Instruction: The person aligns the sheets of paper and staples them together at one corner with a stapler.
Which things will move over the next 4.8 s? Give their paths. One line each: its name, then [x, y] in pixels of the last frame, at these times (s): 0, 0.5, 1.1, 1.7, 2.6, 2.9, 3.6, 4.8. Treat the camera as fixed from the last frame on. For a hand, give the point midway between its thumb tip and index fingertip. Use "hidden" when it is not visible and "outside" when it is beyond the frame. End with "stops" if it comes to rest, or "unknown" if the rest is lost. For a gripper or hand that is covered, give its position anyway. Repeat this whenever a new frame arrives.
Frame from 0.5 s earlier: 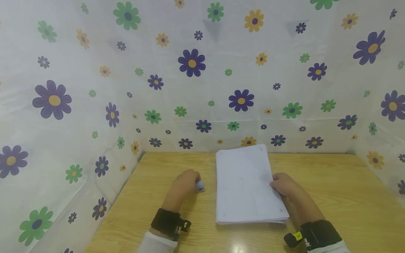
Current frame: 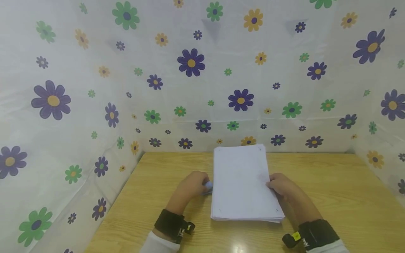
small light-blue stapler: [208, 186] [209, 186] [211, 186] [211, 183] [214, 192] [216, 200] [215, 210] [214, 212]
left hand: [201, 183] [203, 182] [205, 182] [204, 179] [207, 190] [207, 196] [206, 203] [206, 206]

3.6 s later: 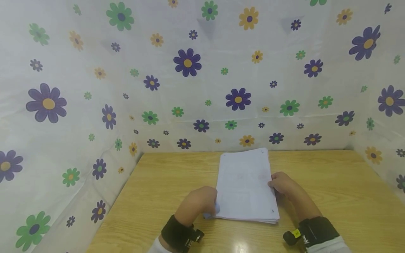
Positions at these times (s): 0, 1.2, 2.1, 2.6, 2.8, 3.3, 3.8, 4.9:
small light-blue stapler: [214, 210] [213, 212] hidden hidden hidden hidden [209, 221] [205, 211]

